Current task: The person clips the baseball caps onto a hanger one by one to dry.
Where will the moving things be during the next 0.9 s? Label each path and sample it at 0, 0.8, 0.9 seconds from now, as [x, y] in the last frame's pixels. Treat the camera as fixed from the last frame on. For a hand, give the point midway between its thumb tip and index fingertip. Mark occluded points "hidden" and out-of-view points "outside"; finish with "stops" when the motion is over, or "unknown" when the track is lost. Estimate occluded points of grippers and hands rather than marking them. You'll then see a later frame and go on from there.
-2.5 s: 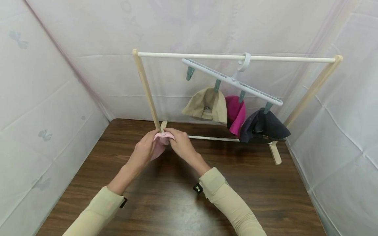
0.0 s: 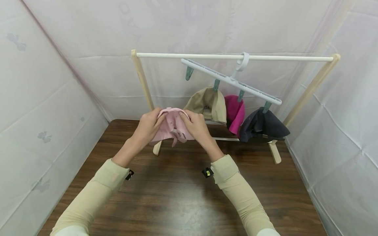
light pink baseball cap: [172, 125] [170, 119] [170, 118]
left hand: [161, 114] [162, 104] [162, 102]
right hand: [176, 115] [179, 110] [180, 109]

